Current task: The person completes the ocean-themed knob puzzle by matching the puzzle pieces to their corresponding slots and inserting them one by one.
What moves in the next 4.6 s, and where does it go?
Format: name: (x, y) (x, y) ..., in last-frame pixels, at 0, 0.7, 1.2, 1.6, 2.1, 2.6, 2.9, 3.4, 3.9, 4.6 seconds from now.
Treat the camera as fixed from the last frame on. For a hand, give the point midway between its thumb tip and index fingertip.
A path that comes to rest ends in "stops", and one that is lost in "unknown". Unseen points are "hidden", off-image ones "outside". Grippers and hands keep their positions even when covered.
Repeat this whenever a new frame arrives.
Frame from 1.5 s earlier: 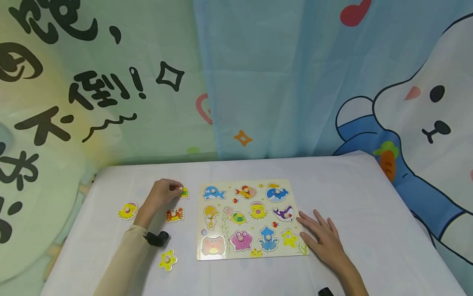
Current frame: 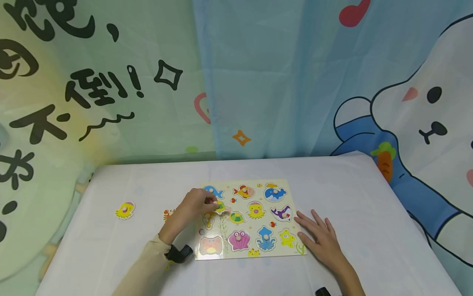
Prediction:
green turtle puzzle piece: (217, 206) (237, 217) stops
left hand: (226, 204) (246, 216) (246, 215) (257, 228) (236, 265) unknown

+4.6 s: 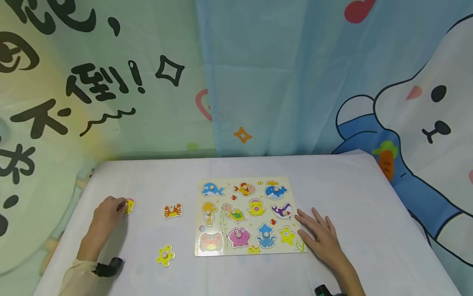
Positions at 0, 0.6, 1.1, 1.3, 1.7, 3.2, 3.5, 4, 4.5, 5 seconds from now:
yellow octopus puzzle piece: (127, 206) (139, 205) (181, 204) (191, 205) (233, 208) (260, 208) (260, 209) (260, 209) (256, 208) (256, 208)
left hand: (140, 204) (152, 203) (193, 201) (203, 202) (241, 206) (266, 203) (268, 204) (270, 203) (243, 250) (206, 272)

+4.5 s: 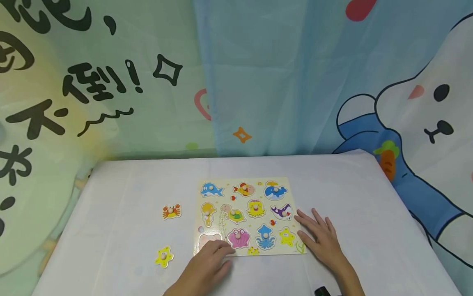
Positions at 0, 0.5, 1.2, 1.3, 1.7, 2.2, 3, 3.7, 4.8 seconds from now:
yellow starfish puzzle piece: (164, 257) (164, 257) (166, 255) (167, 256) (167, 254) (201, 255) (275, 243) (289, 239) (287, 237)
left hand: (242, 252) (204, 273) (181, 256) (179, 254) (180, 254) (209, 253) (278, 240) (295, 235) (292, 220)

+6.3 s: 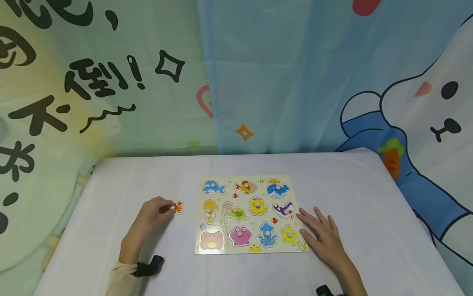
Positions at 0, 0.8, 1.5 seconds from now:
red and orange crab puzzle piece: (175, 208) (195, 220) (215, 239)
left hand: (186, 207) (204, 219) (221, 239)

